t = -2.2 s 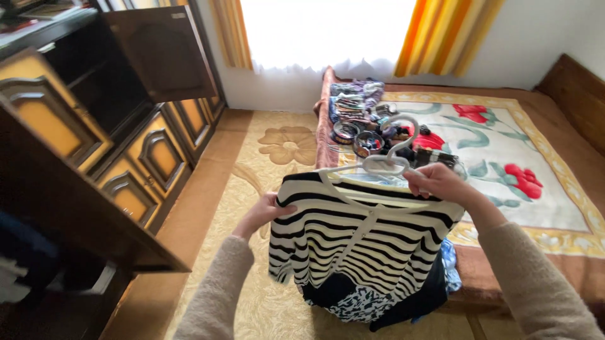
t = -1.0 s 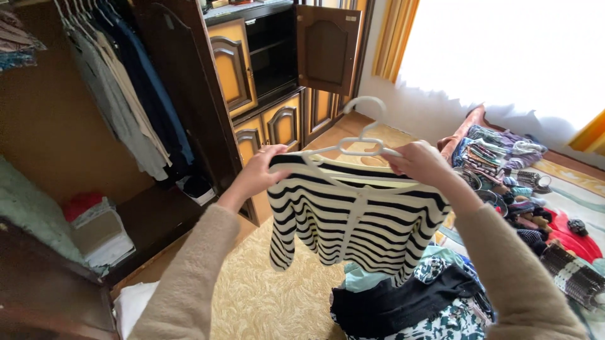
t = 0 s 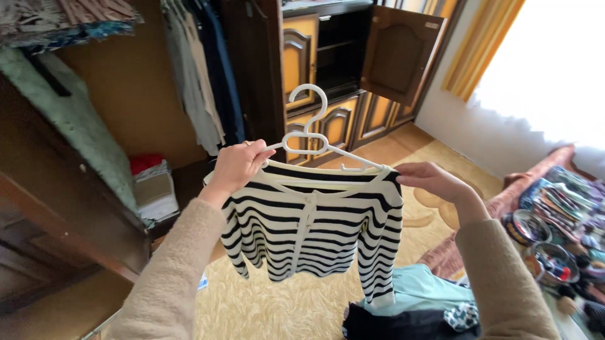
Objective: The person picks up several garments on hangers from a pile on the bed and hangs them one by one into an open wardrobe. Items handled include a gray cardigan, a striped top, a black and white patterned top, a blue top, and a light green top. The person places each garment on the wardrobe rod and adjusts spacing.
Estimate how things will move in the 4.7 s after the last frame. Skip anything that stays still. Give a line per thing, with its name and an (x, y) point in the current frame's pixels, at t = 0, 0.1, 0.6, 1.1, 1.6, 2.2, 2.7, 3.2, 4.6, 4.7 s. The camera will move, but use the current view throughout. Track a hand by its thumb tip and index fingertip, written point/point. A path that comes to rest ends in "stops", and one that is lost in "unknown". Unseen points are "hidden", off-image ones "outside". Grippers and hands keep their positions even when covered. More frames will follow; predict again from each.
black and white striped cardigan on white hanger: (307, 219) (297, 217) (252, 205) (212, 188) (184, 194) (190, 191) (196, 156) (191, 131) (182, 80) (182, 78)
left hand: (273, 153)/(258, 159) (260, 151)/(245, 157) (198, 133)/(183, 141) (149, 126)/(137, 132) (133, 130)/(123, 136) (139, 116)/(138, 118) (148, 92)/(145, 80) (130, 91)/(133, 86) (146, 50)/(148, 48) (144, 49)/(147, 47)
right hand: (395, 178)/(386, 174) (376, 169)/(371, 167) (325, 146)/(319, 144) (267, 124)/(266, 124) (212, 139)/(213, 136) (191, 130)/(203, 136) (192, 101)/(200, 109) (184, 84)/(192, 92) (166, 19)/(174, 28) (166, 15)/(174, 23)

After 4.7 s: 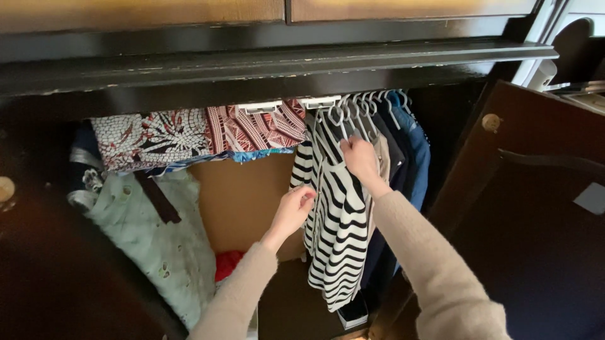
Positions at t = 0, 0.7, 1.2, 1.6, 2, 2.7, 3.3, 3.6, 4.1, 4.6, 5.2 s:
black and white striped cardigan on white hanger: (336, 217) (326, 206) (328, 202) (327, 200) (314, 191) (314, 191) (314, 191) hidden hidden hidden hidden
left hand: (312, 200)/(316, 196) (303, 193)/(306, 189) (307, 193)/(311, 191) (319, 198)/(322, 196) (334, 204)/(337, 201) (420, 263)/(423, 262) outside outside outside unknown
right hand: (342, 140)/(347, 148) (334, 128)/(339, 137) (340, 137)/(350, 134) (338, 153)/(340, 138) (351, 175)/(351, 167) (431, 259)/(430, 261) outside outside outside unknown

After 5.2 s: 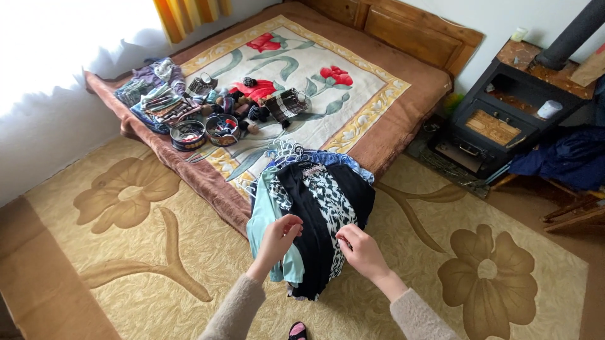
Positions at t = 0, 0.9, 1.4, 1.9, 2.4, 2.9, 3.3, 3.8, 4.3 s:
black vest over patterned top on black hanger: (321, 217) (321, 217) (321, 217) (321, 217) (321, 217) (321, 217) (315, 211) (317, 197) (322, 180)
left hand: (297, 228)/(303, 224) (297, 195)/(300, 193) (306, 182)/(308, 179) (305, 184)/(306, 182) (300, 183)/(301, 182) (299, 187)/(300, 186) (298, 190)/(299, 189) stops
right hand: (338, 241)/(337, 240) (338, 186)/(336, 185) (337, 176)/(335, 176) (330, 181)/(328, 180) (320, 185)/(316, 177) (308, 186)/(304, 178) (308, 188)/(305, 183) (310, 175)/(307, 175) (323, 163)/(325, 164)

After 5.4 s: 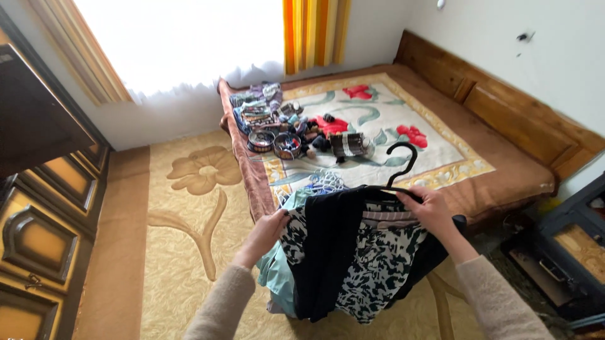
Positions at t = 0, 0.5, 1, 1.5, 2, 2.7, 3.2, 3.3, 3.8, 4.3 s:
black vest over patterned top on black hanger: (364, 253) (373, 259) (376, 254) (375, 261) (349, 247) (337, 251) (318, 255) (316, 255) (299, 253) (279, 247)
left hand: (290, 219)/(291, 216) (280, 189)/(283, 195) (288, 217)/(278, 189) (314, 187)/(299, 186) (295, 167)/(284, 168) (291, 177)/(284, 171) (272, 178)/(264, 176) (273, 176)/(264, 175) (239, 167)/(238, 169) (201, 171)/(184, 174)
right hand: (395, 192)/(398, 196) (424, 168)/(427, 178) (404, 154)/(407, 159) (372, 170)/(375, 161) (386, 174)/(404, 162) (377, 129)/(379, 123) (346, 169)/(349, 143) (339, 172)/(340, 150) (308, 153)/(305, 151) (274, 146)/(273, 143)

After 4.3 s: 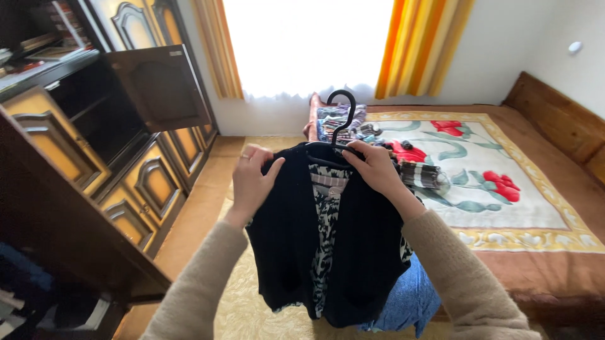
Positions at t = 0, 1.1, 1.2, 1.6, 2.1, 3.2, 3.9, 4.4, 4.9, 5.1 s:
black vest over patterned top on black hanger: (326, 231) (259, 230) (250, 233) (215, 231) (155, 242) (43, 303) outside outside outside outside
left hand: (284, 159)/(271, 159) (222, 226)/(218, 212) (223, 239)/(221, 225) (191, 263)/(186, 239) (165, 228)/(162, 214) (75, 320)/(74, 338) outside outside outside outside
right hand: (344, 154)/(344, 152) (245, 156)/(246, 153) (237, 157)/(237, 153) (206, 156)/(207, 153) (138, 175)/(141, 173) outside outside outside outside outside

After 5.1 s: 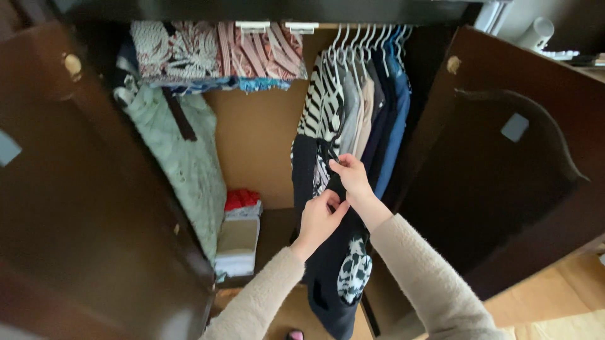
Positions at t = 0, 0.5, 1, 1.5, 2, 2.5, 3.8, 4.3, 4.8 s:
black and white striped cardigan on white hanger: (320, 104) (320, 104) (320, 104) (320, 104) (320, 104) (320, 104) (320, 104) (328, 126) (336, 136)
black vest over patterned top on black hanger: (333, 236) (319, 183) (306, 152) (301, 136) (303, 135) (303, 131) (307, 134) (302, 138) (308, 138)
left hand: (348, 204)/(339, 204) (338, 150)/(325, 150) (326, 112)/(314, 116) (318, 81)/(309, 86) (322, 86)/(314, 87) (322, 95)/(316, 92) (313, 145)/(299, 124) (292, 148)/(291, 129) (310, 161)/(304, 143)
right hand: (332, 160)/(334, 161) (324, 115)/(326, 118) (314, 86)/(320, 89) (309, 62)/(315, 62) (322, 66)/(323, 65) (316, 82)/(323, 78) (327, 180)/(329, 177) (338, 190)/(333, 192) (332, 191)/(333, 193)

